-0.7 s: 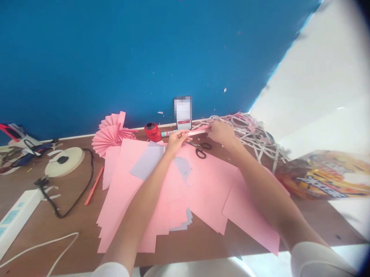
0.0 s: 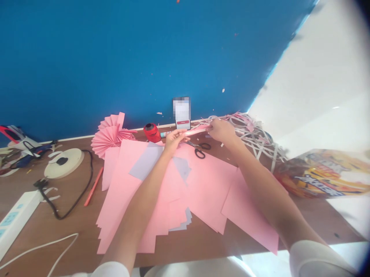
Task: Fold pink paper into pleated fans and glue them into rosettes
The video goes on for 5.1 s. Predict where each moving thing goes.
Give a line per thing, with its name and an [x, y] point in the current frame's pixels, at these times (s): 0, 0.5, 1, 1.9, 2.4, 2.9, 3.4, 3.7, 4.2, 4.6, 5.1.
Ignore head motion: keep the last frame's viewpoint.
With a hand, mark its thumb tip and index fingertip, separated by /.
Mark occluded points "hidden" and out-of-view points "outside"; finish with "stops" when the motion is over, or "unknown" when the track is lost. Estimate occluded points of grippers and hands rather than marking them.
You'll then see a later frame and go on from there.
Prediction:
folded pink pleated paper strip: [197, 130] [195, 129] [196, 129] [196, 130] [195, 135] [191, 138] [189, 138] [190, 137] [191, 139] stops
left hand: [186, 133]/[186, 131] [185, 132]/[185, 130] [184, 133]/[184, 129] [190, 139]/[191, 133] [192, 145]/[194, 138] [190, 150]/[195, 135] [195, 135]/[196, 135] [195, 135]/[197, 134] [196, 137]/[195, 138] [195, 136]/[194, 137] [197, 140]/[198, 138]
right hand: [210, 128]/[211, 127] [211, 127]/[212, 126] [212, 126]/[212, 125] [212, 125]/[210, 125] [208, 124]/[205, 122] [202, 125]/[200, 123] [202, 127]/[198, 122] [203, 128]/[199, 124] [204, 129]/[202, 128] [203, 129]/[201, 132] [205, 130]/[202, 132]

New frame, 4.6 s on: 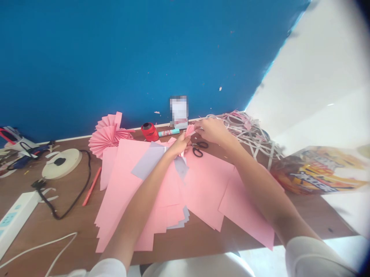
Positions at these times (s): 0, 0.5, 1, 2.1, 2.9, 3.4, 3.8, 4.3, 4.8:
folded pink pleated paper strip: [187, 138] [189, 139] [189, 140] [189, 141] [192, 130] [193, 132] [192, 132] [191, 134] [177, 144]
left hand: [193, 135]/[192, 136] [195, 139]/[196, 137] [195, 140]/[194, 142] [195, 140]/[199, 138] [188, 140]/[190, 141] [189, 146]/[194, 138] [189, 144]/[192, 139] [184, 146]/[189, 139] [190, 138]/[191, 132]
right hand: [200, 128]/[198, 131] [202, 129]/[199, 131] [201, 128]/[200, 130] [199, 129]/[199, 131] [202, 122]/[203, 123] [203, 122]/[204, 123] [203, 123]/[204, 124] [202, 124]/[203, 125] [191, 132]/[190, 135]

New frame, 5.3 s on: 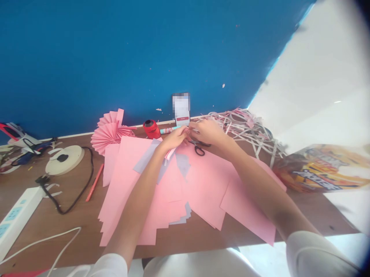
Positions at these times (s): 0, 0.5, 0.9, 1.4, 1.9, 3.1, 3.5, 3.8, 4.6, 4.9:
white tape backing strip: hidden hidden hidden hidden hidden hidden hidden [193, 124] [194, 116] [195, 115]
left hand: [190, 130]/[192, 133] [193, 131]/[195, 135] [187, 130]/[189, 132] [191, 131]/[192, 132] [195, 131]/[196, 132] [190, 125]/[190, 128] [193, 125]/[193, 129] [189, 123]/[191, 123] [185, 132]/[186, 124] [182, 126]/[184, 124]
right hand: [193, 130]/[193, 130] [194, 132]/[195, 133] [191, 132]/[190, 133] [194, 128]/[193, 130] [197, 129]/[196, 127] [197, 127]/[195, 130] [197, 123]/[195, 123] [197, 116]/[193, 118] [199, 115]/[193, 115] [198, 114]/[196, 101]

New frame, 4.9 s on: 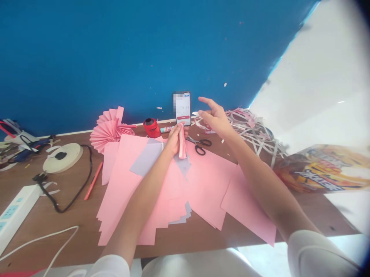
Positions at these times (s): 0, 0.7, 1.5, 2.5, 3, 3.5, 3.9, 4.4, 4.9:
folded pink pleated paper strip: [182, 142] [184, 142] [179, 134] [178, 129] [180, 134] [182, 139] [182, 139] [182, 141] [185, 142]
left hand: [183, 125]/[185, 123] [185, 127]/[187, 122] [173, 123]/[174, 118] [175, 123]/[174, 123] [177, 124]/[176, 126] [176, 124]/[176, 127] [175, 124]/[177, 121] [179, 123]/[185, 125] [187, 129]/[190, 132]
right hand: [200, 112]/[198, 99] [202, 120]/[199, 115] [185, 138]/[185, 136] [189, 139]/[188, 140] [185, 140]/[188, 143] [186, 143]/[189, 146] [185, 142]/[188, 144] [182, 139]/[190, 144] [191, 129]/[186, 119]

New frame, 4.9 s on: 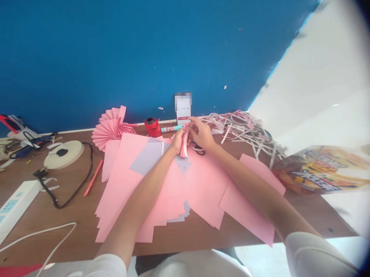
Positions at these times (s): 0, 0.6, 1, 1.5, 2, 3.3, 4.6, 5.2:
left hand: [187, 128]/[189, 132] [186, 132]/[189, 135] [186, 131]/[189, 136] [187, 131]/[191, 138] [188, 131]/[191, 139] [188, 132]/[194, 135] [189, 133]/[194, 133] [187, 131]/[191, 131]
right hand: [191, 129]/[187, 119] [192, 131]/[186, 124] stops

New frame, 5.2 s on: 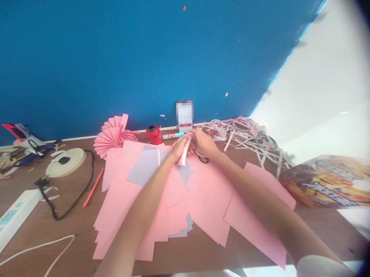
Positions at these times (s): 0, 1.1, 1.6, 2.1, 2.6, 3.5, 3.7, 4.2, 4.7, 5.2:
folded pink pleated paper strip: [185, 150] [185, 150] [185, 150] [185, 151] [184, 153] [181, 141] [178, 137] [182, 133] [191, 133] [181, 149]
left hand: [189, 139]/[193, 139] [191, 138]/[193, 139] [191, 138]/[192, 140] [192, 140]/[193, 140] [193, 141]/[194, 143] [182, 131]/[187, 134] [177, 129]/[184, 130] [181, 130]/[182, 130] [176, 128]/[192, 131] [186, 132]/[187, 134]
right hand: [193, 139]/[189, 133] [195, 137]/[190, 128] [195, 137]/[190, 128] [195, 137]/[191, 127] [195, 137]/[191, 132] [193, 136]/[190, 134] [186, 139]/[186, 133] [196, 131]/[199, 124] [205, 120]/[207, 116] [192, 131]/[194, 129]

